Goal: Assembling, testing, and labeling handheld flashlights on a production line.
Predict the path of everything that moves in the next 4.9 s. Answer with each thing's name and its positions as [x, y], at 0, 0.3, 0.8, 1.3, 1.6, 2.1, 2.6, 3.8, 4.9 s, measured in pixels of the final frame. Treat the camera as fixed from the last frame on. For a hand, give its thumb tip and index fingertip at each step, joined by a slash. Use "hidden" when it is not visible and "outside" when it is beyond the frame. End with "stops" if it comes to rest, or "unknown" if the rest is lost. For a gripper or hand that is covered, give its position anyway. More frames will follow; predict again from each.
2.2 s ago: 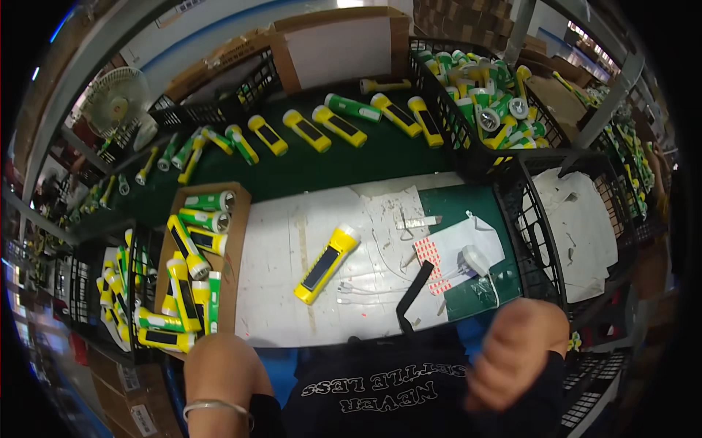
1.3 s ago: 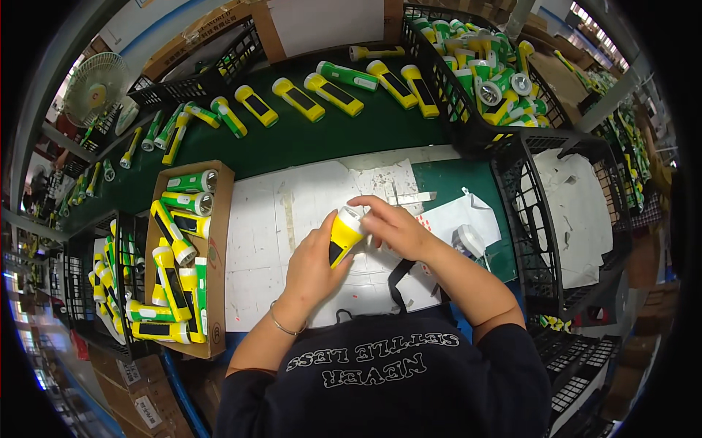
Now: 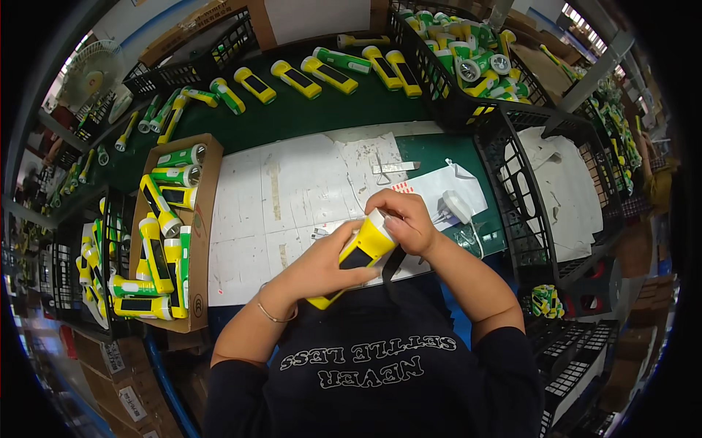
yellow and green solar flashlight: [354, 257] [354, 269] [346, 269] [342, 265] [353, 261] [354, 253] [345, 259] [333, 228] [332, 219]
left hand: [373, 274]/[367, 225] [377, 282]/[375, 263] [367, 283]/[367, 269] [345, 251]/[370, 255] [369, 277]/[360, 237] [368, 282]/[368, 251] [356, 297]/[372, 277] [272, 200]/[292, 163] [278, 203]/[287, 165]
right hand: [386, 226]/[370, 214] [366, 222]/[365, 219] [356, 213]/[357, 218] [354, 202]/[356, 212] [341, 280]/[341, 219] [347, 263]/[354, 222] [347, 253]/[340, 211] [363, 241]/[334, 232] [369, 239]/[352, 238]

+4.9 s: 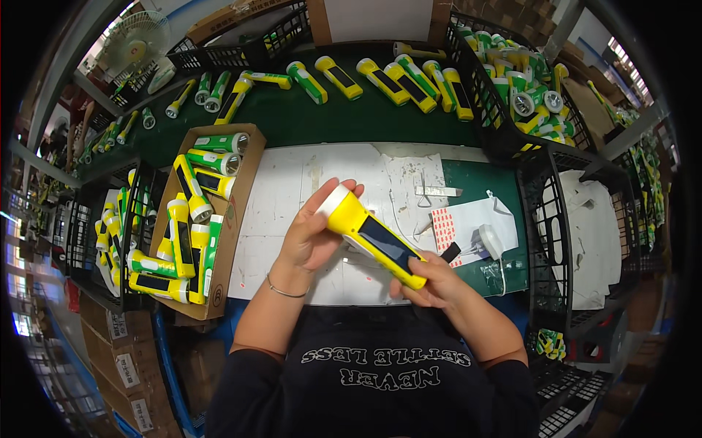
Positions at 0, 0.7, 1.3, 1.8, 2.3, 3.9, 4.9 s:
yellow and green solar flashlight: [371, 237] [366, 236] [389, 254] [407, 269] [405, 269] [377, 253] [398, 249]
left hand: [323, 216]/[336, 176] [303, 210]/[330, 160] [406, 277]/[393, 209] [412, 276]/[403, 199] [423, 298]/[416, 216] [391, 271]/[391, 202] [424, 273]/[417, 202]
right hand: [404, 262]/[386, 257] [398, 269]/[383, 269] [378, 267]/[389, 238] [384, 254]/[401, 230] [380, 269]/[392, 241] [368, 295]/[365, 262] [378, 266]/[384, 234]

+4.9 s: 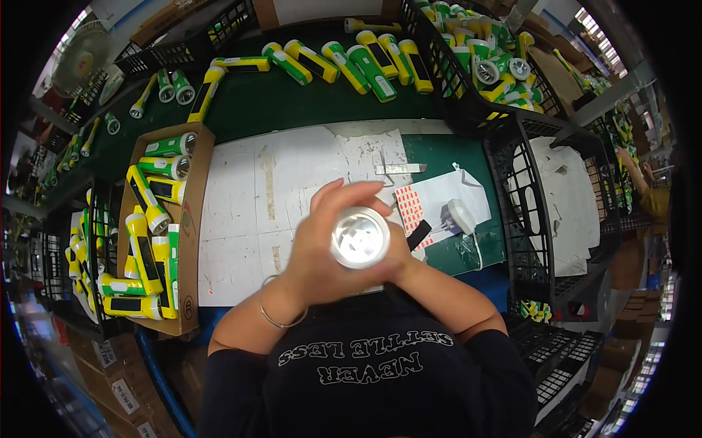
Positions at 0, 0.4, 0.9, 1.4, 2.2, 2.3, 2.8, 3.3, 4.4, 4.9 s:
yellow and green solar flashlight: [360, 239] [340, 244] [337, 244] [337, 242] [364, 256] [358, 275] [354, 247] [339, 248] [353, 273] [354, 254]
thin metal blade tool: [383, 163] [383, 163] [383, 163] [383, 163] hidden hidden hidden hidden hidden [391, 239]
left hand: [390, 266]/[372, 188] [295, 191]/[336, 156] [325, 212]/[331, 168] [317, 228]/[329, 151] [367, 291]/[376, 265] [342, 305]/[379, 299] [365, 270]/[368, 256] [326, 219]/[370, 243] [378, 293]/[380, 263] [371, 274]/[371, 241]
right hand: [342, 256]/[345, 221] [324, 285]/[328, 271] [328, 287]/[322, 262] [341, 293]/[333, 277] [381, 215]/[370, 207] [382, 230]/[366, 222] [355, 184]/[361, 195] [380, 161]/[394, 160] [354, 250]/[356, 229] [371, 256]/[342, 217]

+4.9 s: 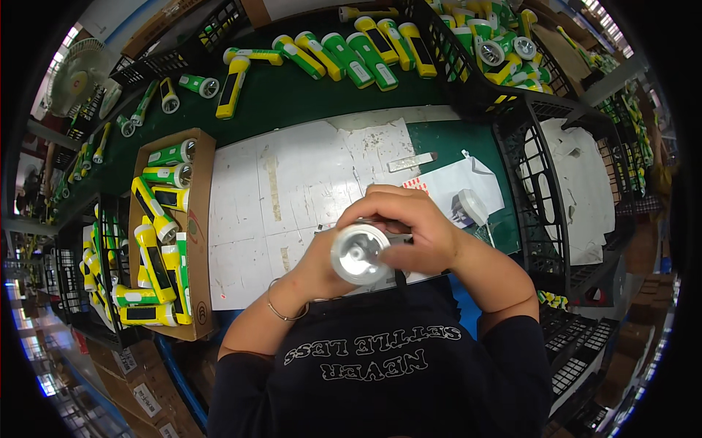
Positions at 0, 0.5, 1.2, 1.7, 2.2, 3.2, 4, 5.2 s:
yellow and green solar flashlight: [361, 255] [352, 237] [356, 264] [345, 234] [341, 220] [343, 216] [329, 225] [334, 231]
thin metal blade tool: [399, 239] [378, 220] [355, 201] hidden hidden hidden hidden hidden
white USB charging cable: [326, 228] [326, 228] [326, 228] [326, 228] [384, 219] [363, 222] [373, 222] hidden
left hand: [380, 273]/[379, 240] [367, 256]/[359, 208] [380, 261]/[381, 248] [336, 201]/[369, 209] [332, 189]/[359, 197] [321, 193]/[348, 189] [341, 217]/[332, 199] [312, 273]/[307, 242]
right hand: [376, 260]/[346, 218] [352, 237]/[334, 215] [349, 213]/[355, 209] [396, 164]/[391, 179] [390, 209]/[387, 213] [358, 252]/[368, 247] [373, 200]/[388, 197] [375, 245]/[355, 189]

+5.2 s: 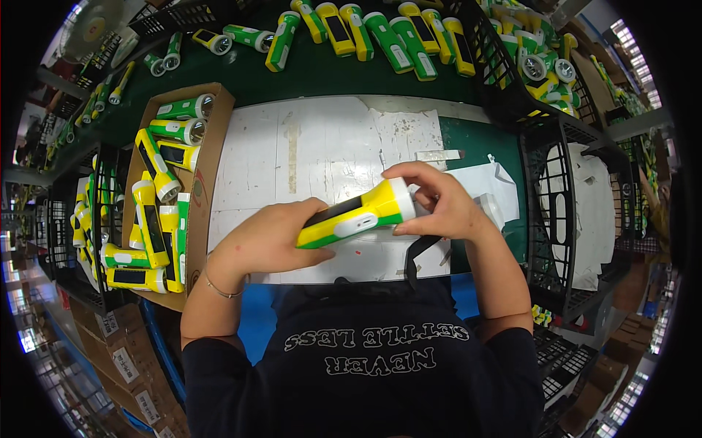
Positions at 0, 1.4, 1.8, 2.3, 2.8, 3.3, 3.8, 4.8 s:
yellow and green solar flashlight: [356, 215] [345, 193] [351, 179] [392, 214] [376, 242] [376, 253] [388, 214] [343, 216]
white USB charging cable: hidden [386, 201] [383, 201] [366, 211] [339, 227] stops
left hand: [327, 256]/[325, 221] [365, 210]/[346, 175] [357, 201]/[337, 162] [383, 245]/[380, 203] [380, 261]/[381, 222] [383, 290]/[403, 262] [384, 253]/[383, 224] [332, 228]/[336, 138]
right hand: [398, 236]/[386, 174] [375, 193]/[374, 191] [373, 192]/[374, 193] [396, 179]/[403, 182] [411, 203]/[403, 194] [423, 194]/[406, 193] [406, 179]/[406, 181] [360, 286]/[357, 246]

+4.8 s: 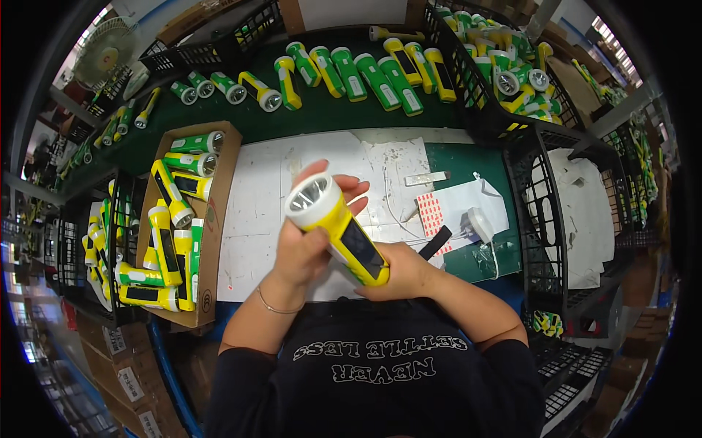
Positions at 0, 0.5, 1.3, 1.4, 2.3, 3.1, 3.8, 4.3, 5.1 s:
yellow and green solar flashlight: [338, 231] [367, 251] [397, 251] [416, 252] [399, 227] [368, 246] [353, 242] [356, 238] [372, 216]
left hand: [325, 233]/[328, 165] [381, 307]/[405, 207] [421, 268]/[425, 208] [444, 266]/[430, 216] [436, 263]/[406, 165] [349, 218]/[378, 144] [332, 219]/[337, 195] [311, 202]/[341, 151] [354, 184]/[379, 189]
right hand: [357, 297]/[354, 262] [351, 286]/[340, 243] [373, 245]/[385, 217] [381, 210]/[398, 199] [374, 226]/[388, 204] [369, 307]/[361, 283] [350, 288]/[350, 262] [347, 282]/[347, 249] [370, 243]/[357, 264]

